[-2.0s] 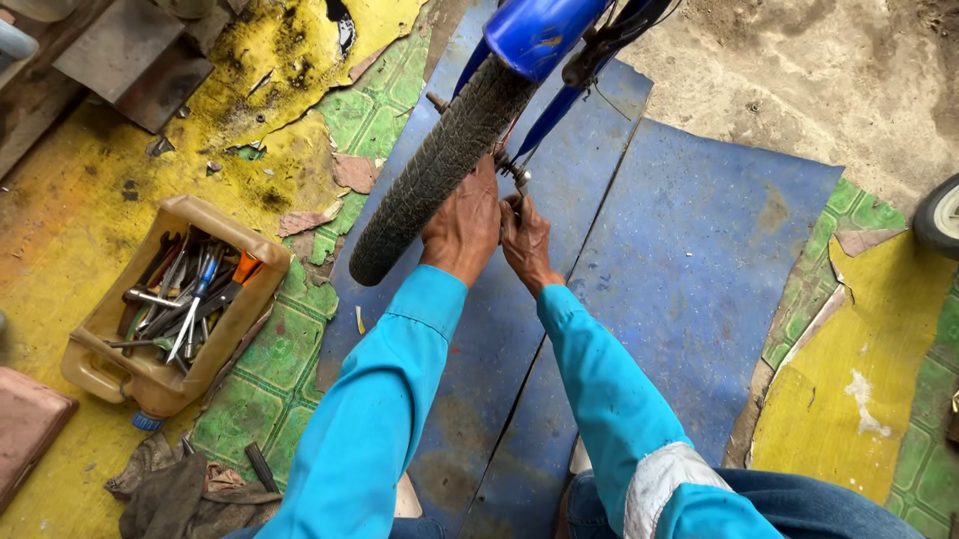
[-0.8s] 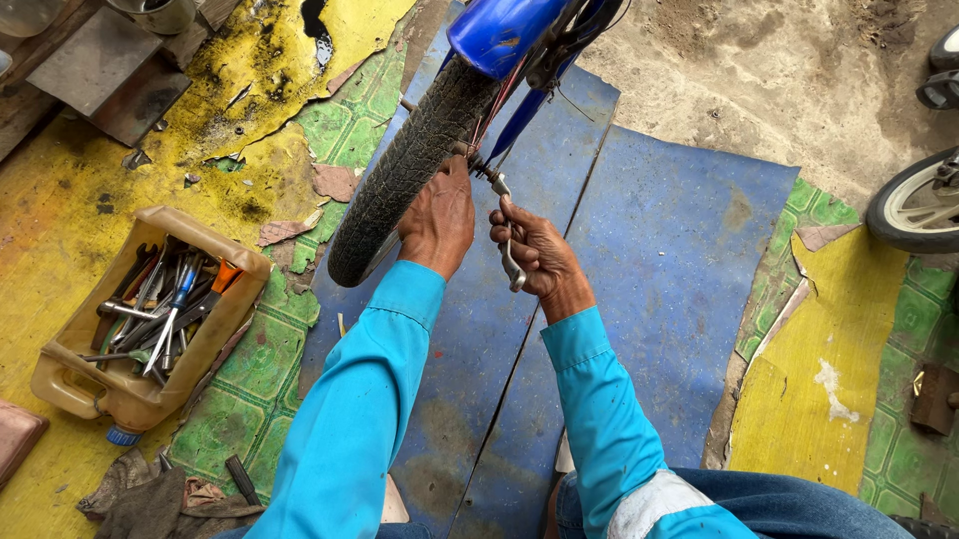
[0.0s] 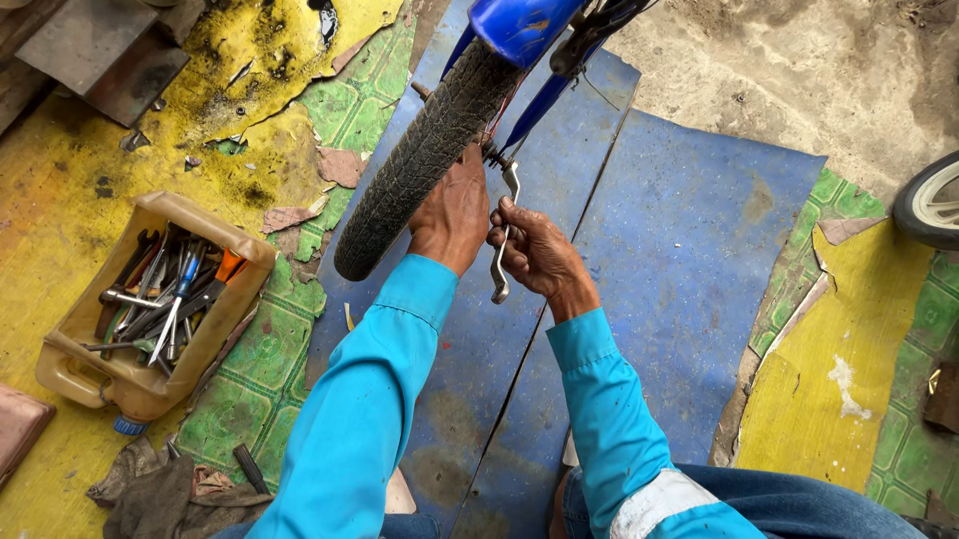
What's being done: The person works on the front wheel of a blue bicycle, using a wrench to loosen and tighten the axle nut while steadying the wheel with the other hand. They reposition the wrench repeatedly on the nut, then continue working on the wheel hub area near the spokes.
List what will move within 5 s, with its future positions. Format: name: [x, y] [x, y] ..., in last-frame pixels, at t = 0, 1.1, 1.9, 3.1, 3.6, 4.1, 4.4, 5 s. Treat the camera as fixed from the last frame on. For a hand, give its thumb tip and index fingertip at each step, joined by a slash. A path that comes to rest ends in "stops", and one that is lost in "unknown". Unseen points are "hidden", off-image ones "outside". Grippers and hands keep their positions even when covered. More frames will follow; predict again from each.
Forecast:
silver offset ring wrench: [505, 234] [512, 192] [509, 192] [492, 238] [513, 229] [486, 237] [492, 208] [501, 198]
right hand: [507, 203]/[500, 224] [499, 193]/[500, 194] [496, 198]/[497, 196] [502, 221]/[489, 238] [522, 196]/[515, 212] [486, 219]/[480, 237] [471, 222]/[475, 229] [487, 199]/[492, 201]

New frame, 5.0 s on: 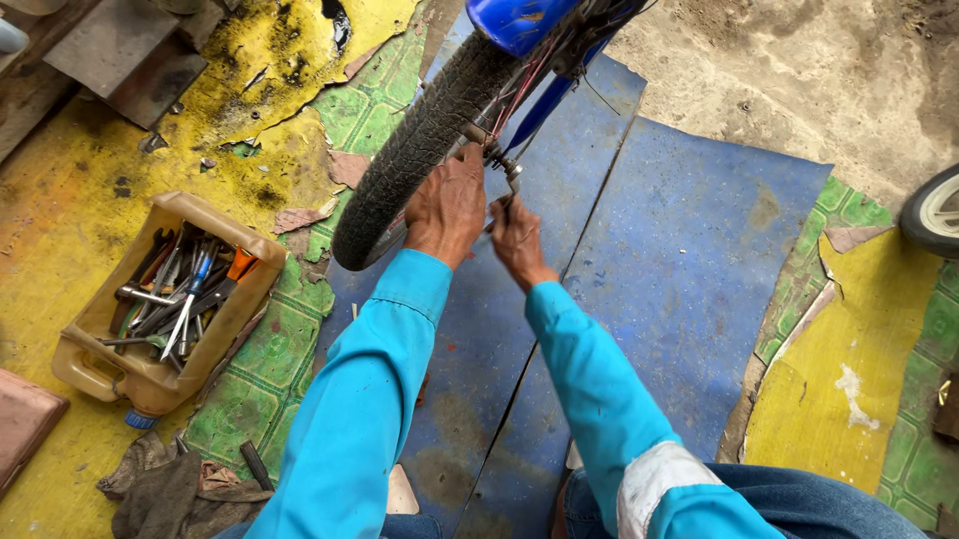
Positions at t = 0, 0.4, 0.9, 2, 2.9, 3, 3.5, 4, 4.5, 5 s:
silver offset ring wrench: [506, 202] [530, 201] [505, 238] [494, 239] [515, 199] [513, 198] [503, 240] [525, 232] [519, 215] [506, 232]
left hand: [467, 180]/[464, 158] [466, 190]/[459, 155] [467, 195]/[465, 154] [472, 183]/[466, 156] [479, 192]/[470, 161] [480, 195]/[470, 157] [473, 193]/[468, 156] [472, 196]/[467, 158] [479, 189]/[469, 156] [478, 187]/[470, 158]
right hand: [493, 204]/[498, 205] [511, 200]/[512, 203] [508, 218]/[500, 237] [496, 221]/[488, 236] [498, 197]/[501, 196] [499, 194]/[501, 194] [525, 198]/[509, 209] [527, 177]/[512, 196] [534, 163]/[507, 181] [525, 168]/[504, 177]

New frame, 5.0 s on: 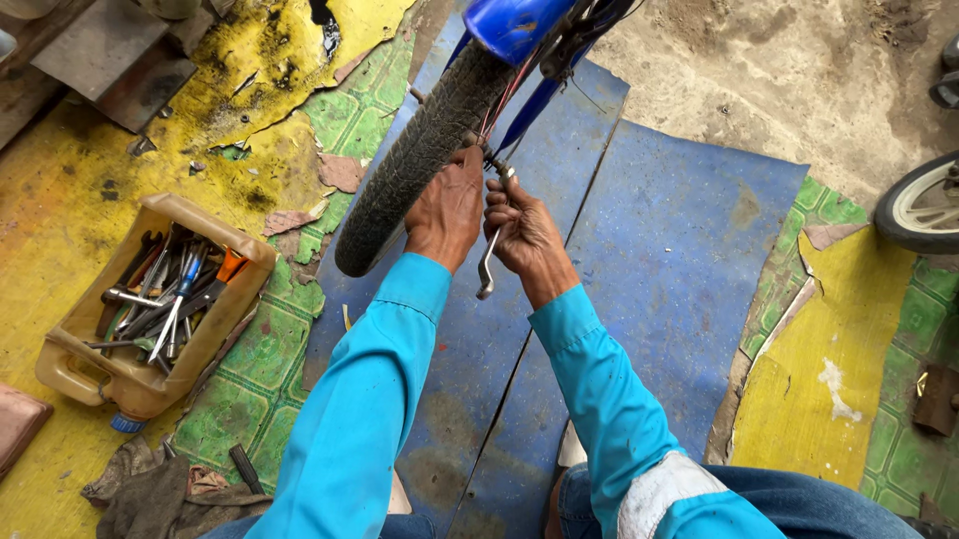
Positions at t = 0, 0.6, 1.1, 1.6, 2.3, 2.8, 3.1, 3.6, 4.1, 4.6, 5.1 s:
silver offset ring wrench: [496, 232] [499, 238] [499, 195] [491, 239] [494, 240] [489, 232] [497, 195] [493, 247] [506, 228] [494, 242] [490, 219]
right hand: [513, 169]/[493, 177] [514, 175]/[504, 189] [499, 187]/[493, 205] [517, 191]/[503, 183] [514, 178]/[499, 179] [509, 182]/[497, 177] [504, 185]/[493, 189] [520, 185]/[496, 195] [517, 168]/[502, 177] [515, 169]/[489, 182] [503, 179]/[491, 188]

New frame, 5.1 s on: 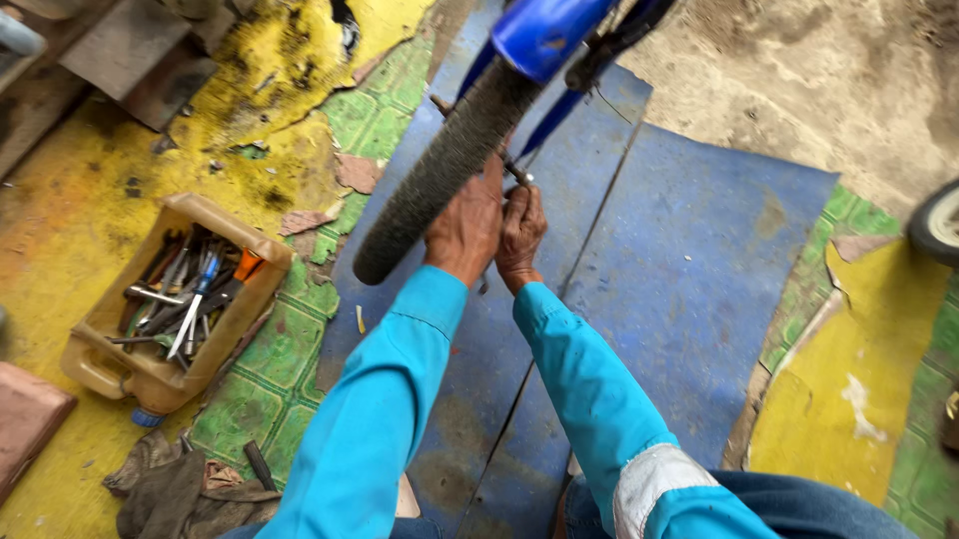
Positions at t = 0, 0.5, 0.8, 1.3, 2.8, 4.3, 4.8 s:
silver offset ring wrench: [506, 225] [512, 236] [518, 254] [521, 233] [512, 236] [520, 195] [509, 240]
right hand: [520, 185]/[508, 193] [541, 187]/[519, 196] [535, 185]/[514, 198] [531, 171]/[517, 178] [543, 189]/[522, 201] [521, 187]/[510, 185] [549, 194]/[524, 208]

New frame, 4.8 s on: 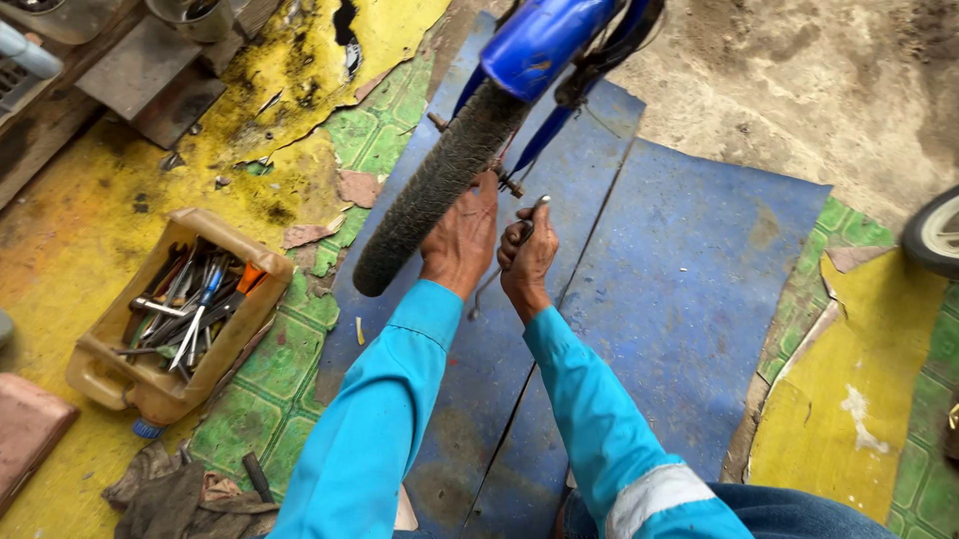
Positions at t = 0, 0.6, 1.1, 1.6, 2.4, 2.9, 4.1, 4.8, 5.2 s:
silver offset ring wrench: [508, 253] [524, 243] [500, 260] [514, 211] [519, 259] [517, 254] [525, 209] [516, 262] [526, 255]
right hand: [546, 208]/[522, 221] [529, 183]/[516, 192] [527, 197]/[506, 213] [517, 202]/[507, 202] [533, 194]/[505, 202] [529, 190]/[510, 195] [513, 210]/[518, 205] [533, 211]/[515, 223] [531, 199]/[513, 215]

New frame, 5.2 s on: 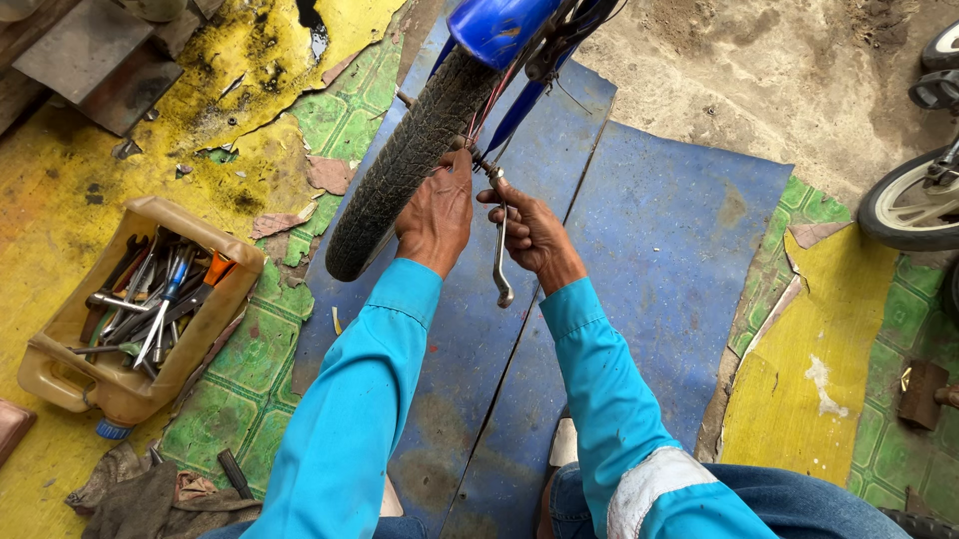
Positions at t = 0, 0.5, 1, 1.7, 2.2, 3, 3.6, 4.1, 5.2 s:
silver offset ring wrench: [501, 238] [488, 237] [495, 196] [500, 208] [497, 244] [505, 237] [520, 217] [509, 224] [507, 183]
right hand: [504, 181]/[486, 198] [498, 186]/[479, 190] [481, 200]/[488, 196] [506, 191]/[501, 184] [509, 193]/[486, 195] [510, 180]/[490, 194] [508, 171]/[488, 187] [510, 191]/[489, 186] [519, 168]/[513, 170]

